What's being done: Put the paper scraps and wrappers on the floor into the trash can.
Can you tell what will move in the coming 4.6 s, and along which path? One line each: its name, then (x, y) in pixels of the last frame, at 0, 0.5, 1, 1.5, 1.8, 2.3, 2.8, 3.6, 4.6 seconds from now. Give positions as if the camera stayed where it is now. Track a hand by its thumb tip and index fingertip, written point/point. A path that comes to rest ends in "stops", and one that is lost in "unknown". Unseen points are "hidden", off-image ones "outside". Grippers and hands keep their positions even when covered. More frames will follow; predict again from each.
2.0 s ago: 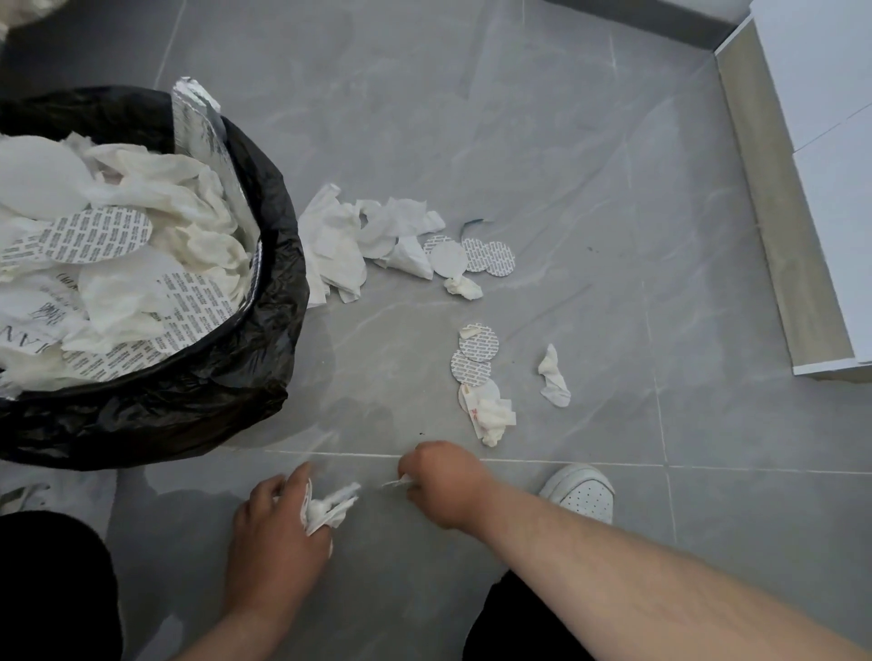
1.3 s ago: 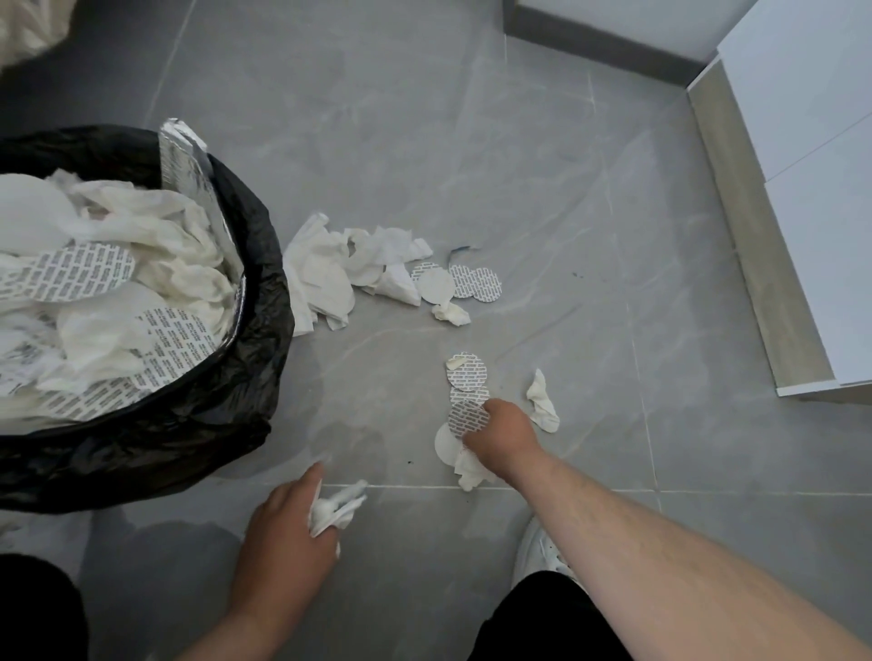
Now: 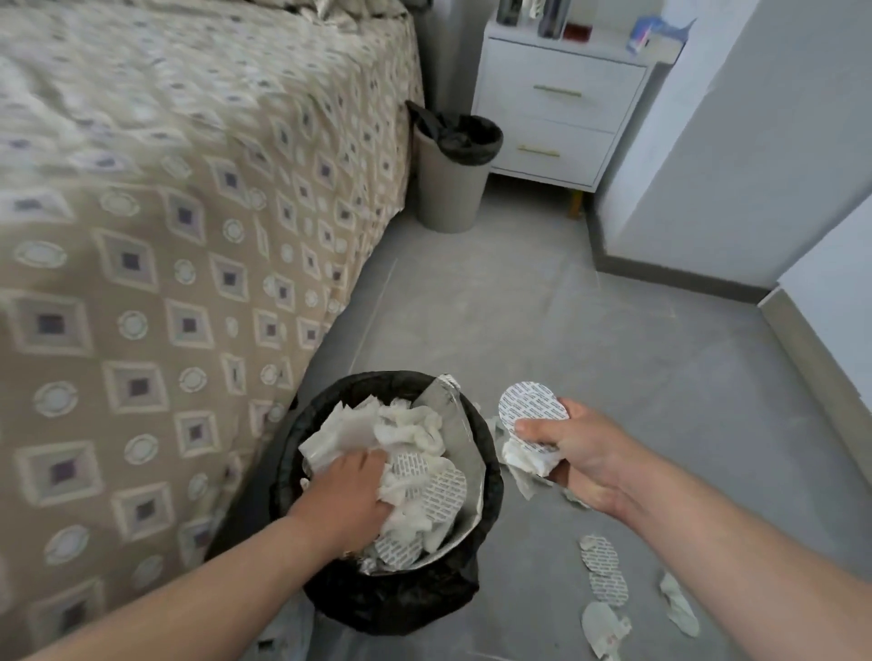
bunch of printed seal and paper scraps: (529, 429) (389, 428) hidden hidden hidden hidden hidden hidden hidden
large white tissue: (498, 453) (498, 453) (498, 453) (498, 453) (498, 453) (475, 460) (469, 545) (514, 538) (553, 537)
round printed seal with blue strip: (604, 470) (604, 470) (604, 470) (604, 470) (604, 470) (603, 480) (608, 543) (608, 543) (618, 602)
crumpled white tissue: (533, 444) (533, 444) (533, 444) (533, 444) (533, 444) (527, 458) (534, 565) (557, 603) (543, 611)
bunch of white paper scraps and discs: (567, 470) (567, 470) (567, 470) (567, 470) (567, 470) (555, 475) (592, 597) stops
left hand: (388, 493)/(384, 446) (362, 489)/(343, 439) (349, 500)/(322, 432) (546, 552)/(538, 492) (574, 486)/(549, 448) (528, 475)/(502, 458) (538, 614)/(518, 598) (550, 581)/(513, 522) (538, 563)/(545, 538)
right hand: (510, 434)/(510, 413) (404, 420)/(419, 391) (362, 540)/(390, 431) (632, 512)/(636, 477) (651, 575)/(649, 543) (551, 489)/(556, 464) (559, 467)/(563, 442) (669, 595)/(696, 578) (641, 605)/(632, 596)

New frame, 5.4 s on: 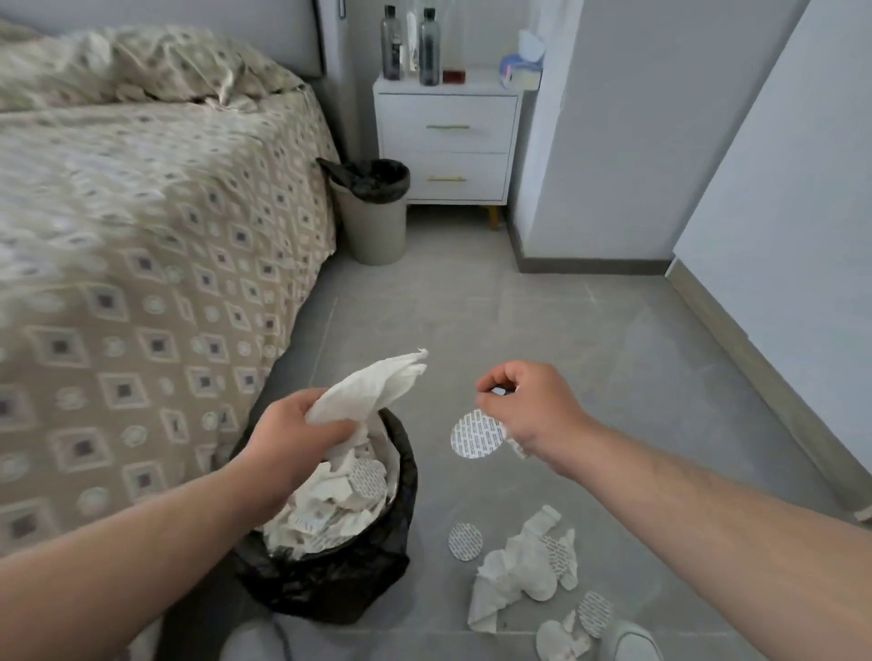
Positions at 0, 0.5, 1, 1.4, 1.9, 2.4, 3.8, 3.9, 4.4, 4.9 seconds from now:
large white tissue: (365, 388) (327, 454) (289, 458) (297, 450) (297, 450) (297, 450) (297, 450) (297, 450) (297, 450) hidden
round printed seal with blue strip: (478, 433) (446, 453) (325, 464) stops
crumpled white tissue: (501, 579) (501, 579) (501, 579) (501, 579) (501, 579) (501, 579) (498, 564) (498, 565) (493, 509) (388, 417)
bunch of white paper scraps and discs: (548, 559) (548, 559) (548, 559) (548, 559) (548, 559) (542, 550) (526, 576) (528, 577) (567, 506) (512, 429)
left hand: (354, 427)/(354, 404) (306, 477)/(295, 455) (265, 470)/(264, 434) (275, 507)/(248, 458) (259, 469)/(243, 420) (398, 655)/(403, 641) (480, 569)/(480, 545) (472, 566)/(477, 551) (488, 510)/(490, 506) (392, 430)/(390, 421)
right hand: (479, 396)/(479, 392) (433, 426)/(431, 418) (298, 433)/(308, 433) (310, 507)/(324, 437) (308, 507)/(317, 427) (548, 556)/(540, 523) (532, 579)/(526, 541) (540, 579)/(538, 552) (576, 507)/(578, 505) (510, 446)/(512, 429)

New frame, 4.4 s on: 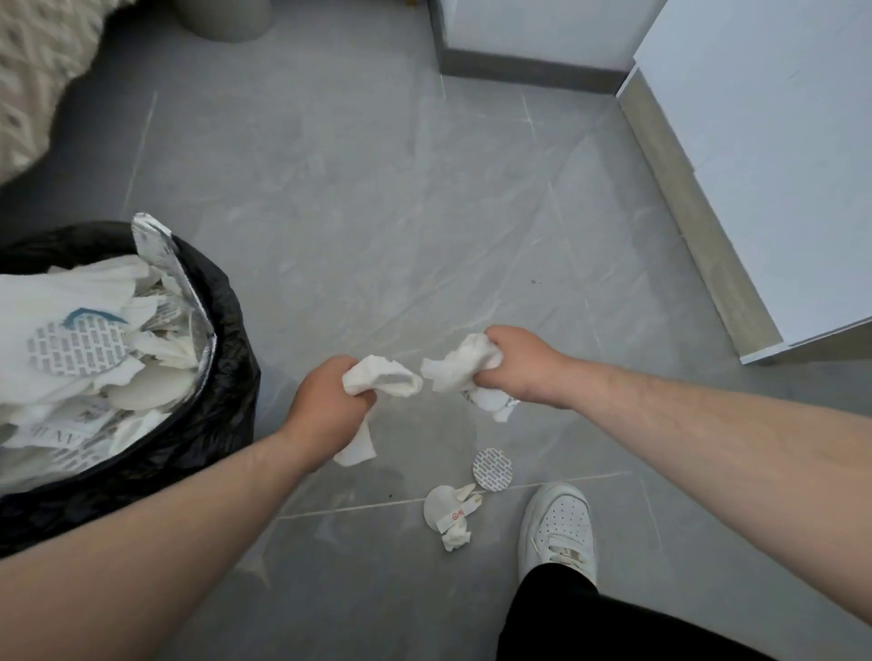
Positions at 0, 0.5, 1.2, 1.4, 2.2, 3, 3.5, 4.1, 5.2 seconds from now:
crumpled white tissue: (373, 386) (76, 253) outside outside hidden hidden hidden hidden hidden
bunch of white paper scraps and discs: (471, 372) (377, 281) (206, 289) (201, 295) (18, 299) (24, 339) hidden hidden hidden
round printed seal: (492, 469) (492, 469) (492, 469) (492, 469) (492, 469) (492, 469) (492, 469) (490, 469) (443, 312)
white disc with crumpled scrap: (450, 514) (450, 514) (450, 514) (450, 514) (450, 514) (450, 514) (450, 514) hidden (401, 396)
left hand: (367, 388)/(370, 382) (120, 281)/(116, 264) outside outside/(13, 325) outside outside (405, 545)/(421, 408) (464, 538)/(492, 503) (404, 404)/(408, 400)
right hand: (479, 377)/(482, 374) (373, 306)/(382, 279) (197, 299)/(207, 273) (207, 306)/(196, 280) (66, 266)/(81, 246) (6, 363)/(28, 265) (471, 393)/(469, 374) (505, 477)/(487, 437) (437, 327)/(446, 317)

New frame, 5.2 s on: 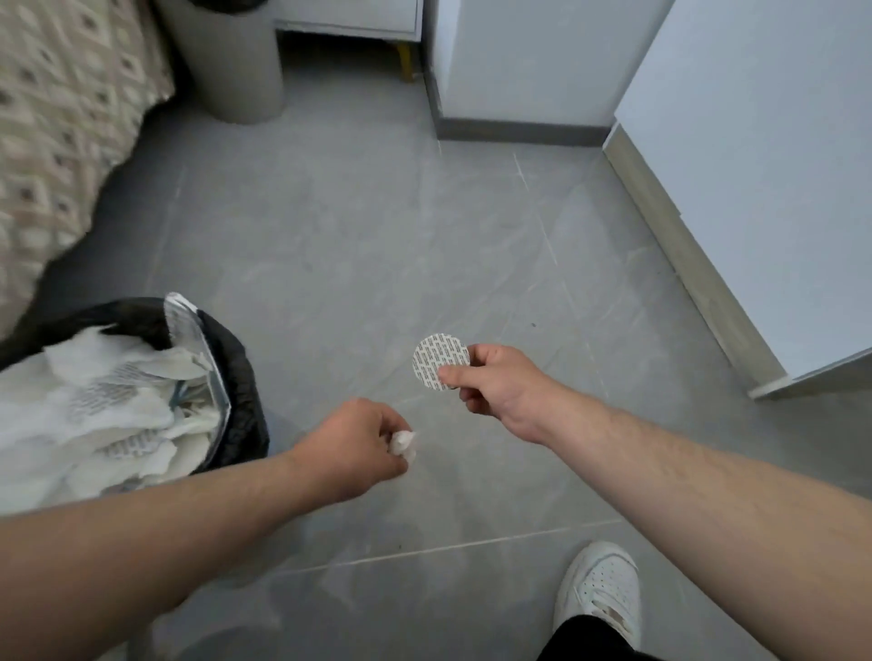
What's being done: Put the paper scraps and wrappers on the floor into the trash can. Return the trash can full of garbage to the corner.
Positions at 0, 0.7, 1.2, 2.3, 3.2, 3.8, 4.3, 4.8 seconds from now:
black-lined trash can full of paper: (123, 409) (123, 409) (123, 409) (121, 453) outside hidden hidden hidden
round printed seal: (441, 361) (109, 371) (63, 349) hidden hidden hidden hidden hidden
white disc with crumpled scrap: (403, 444) outside outside hidden hidden hidden hidden hidden
left hand: (406, 452)/(410, 447) (35, 444)/(10, 417) outside outside/(38, 417) unknown
right hand: (435, 376)/(444, 366) (92, 394)/(100, 383) (72, 340)/(79, 340) (252, 353)/(235, 367) outside unknown

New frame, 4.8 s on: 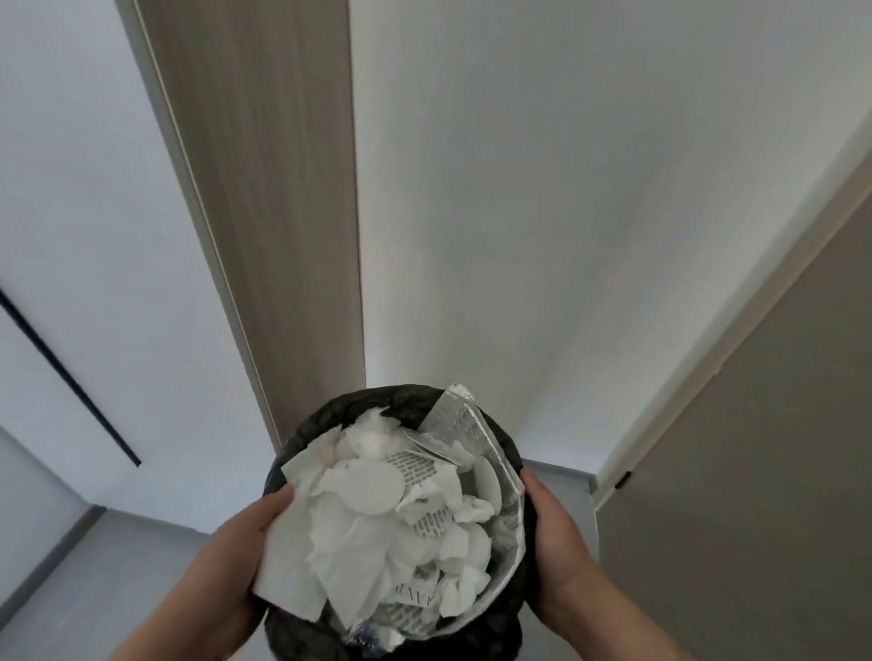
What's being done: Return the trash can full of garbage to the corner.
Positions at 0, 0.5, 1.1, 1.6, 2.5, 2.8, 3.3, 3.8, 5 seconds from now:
black-lined trash can full of paper: (398, 521) (435, 386) (484, 373) (446, 436) (394, 462) stops
left hand: (299, 488)/(330, 494) (373, 334)/(394, 346) (443, 336)/(455, 344) (414, 408)/(418, 412) (366, 449)/(369, 455) (368, 444)/(367, 450) (369, 445)/(366, 448) (381, 411)/(367, 410) (366, 285)/(345, 303)
right hand: (512, 463)/(460, 475) (532, 352)/(492, 356) (552, 344)/(528, 352) (494, 415)/(481, 420) (428, 444)/(420, 449) (428, 446)/(420, 450) (426, 449)/(420, 452) (439, 408)/(444, 407) (434, 296)/(430, 297)

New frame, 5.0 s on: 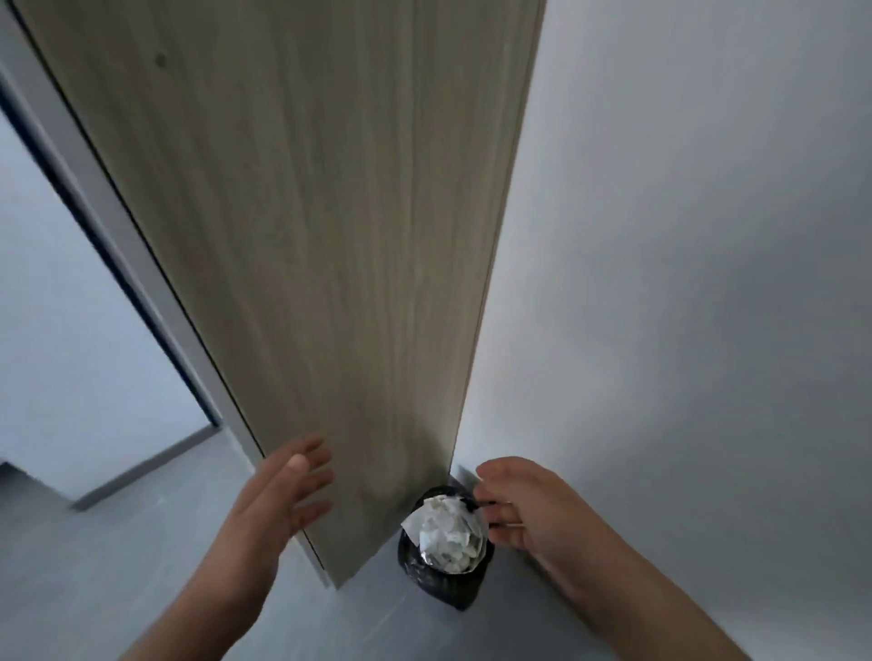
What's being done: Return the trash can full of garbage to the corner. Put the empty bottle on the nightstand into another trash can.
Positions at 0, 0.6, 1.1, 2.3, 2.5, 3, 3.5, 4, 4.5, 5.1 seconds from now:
right hand: (479, 485)/(473, 482) outside outside outside outside outside outside outside outside outside

